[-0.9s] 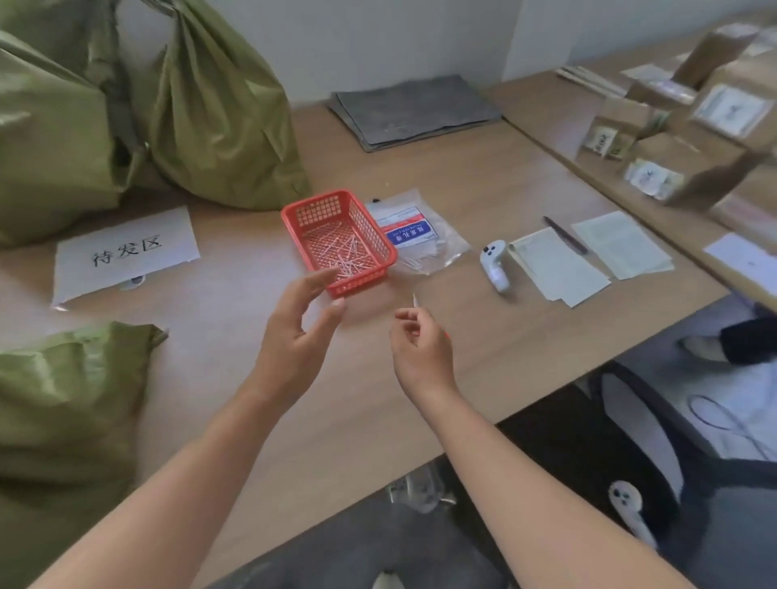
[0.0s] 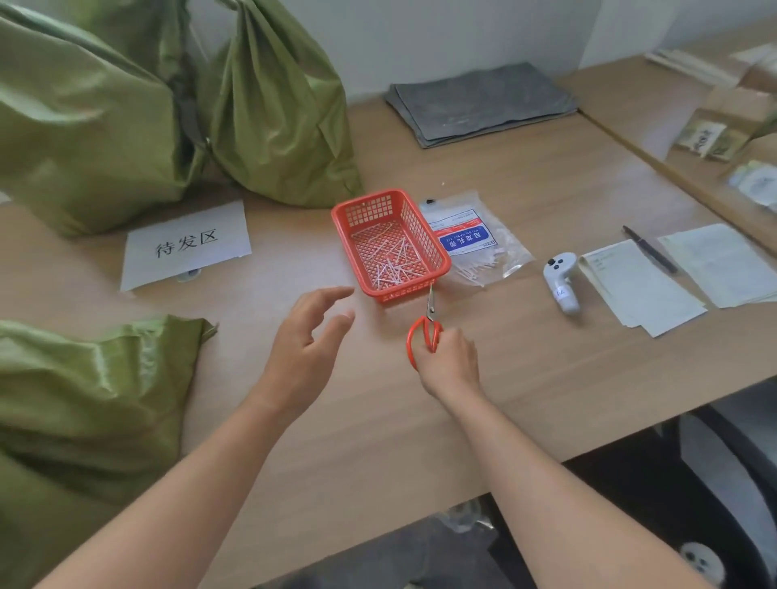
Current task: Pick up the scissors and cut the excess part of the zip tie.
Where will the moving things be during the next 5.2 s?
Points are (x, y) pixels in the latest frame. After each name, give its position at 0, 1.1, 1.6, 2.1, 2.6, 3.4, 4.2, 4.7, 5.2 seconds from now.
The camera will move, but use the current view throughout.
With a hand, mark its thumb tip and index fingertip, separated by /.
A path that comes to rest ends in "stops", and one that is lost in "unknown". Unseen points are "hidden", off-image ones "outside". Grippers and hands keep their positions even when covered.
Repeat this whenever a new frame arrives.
red-handled scissors: (429, 324) outside outside outside outside outside outside outside (268, 249)
white zip tie tail: hidden outside outside outside outside outside outside outside (175, 180)
left hand: (347, 311)/(357, 289) outside outside outside outside outside outside outside (146, 184)/(141, 197)
right hand: (421, 339)/(426, 352) outside outside outside outside outside outside outside (279, 278)/(288, 282)

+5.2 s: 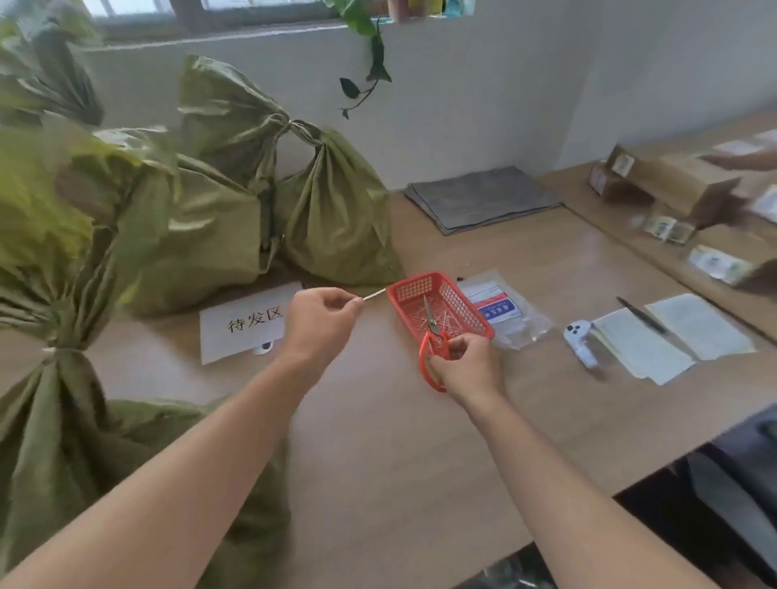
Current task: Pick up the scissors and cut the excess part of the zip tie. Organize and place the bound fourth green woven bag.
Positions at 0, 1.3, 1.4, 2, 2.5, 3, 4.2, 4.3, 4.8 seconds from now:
red-handled scissors: (433, 338) (521, 399) (519, 392) (500, 408) (474, 430) (474, 430) hidden hidden hidden
green woven bag: (79, 443) (79, 443) (79, 443) (79, 443) (79, 443) (67, 502) outside outside outside
left hand: (360, 299)/(364, 308) (424, 314)/(427, 315) (427, 312)/(425, 315) (302, 264)/(308, 255) outside (11, 338)/(51, 360) outside outside outside
right hand: (428, 356)/(438, 359) (517, 390)/(530, 395) (511, 369)/(516, 379) (379, 279)/(368, 284) (59, 310)/(72, 360) (38, 381)/(79, 364) outside outside outside

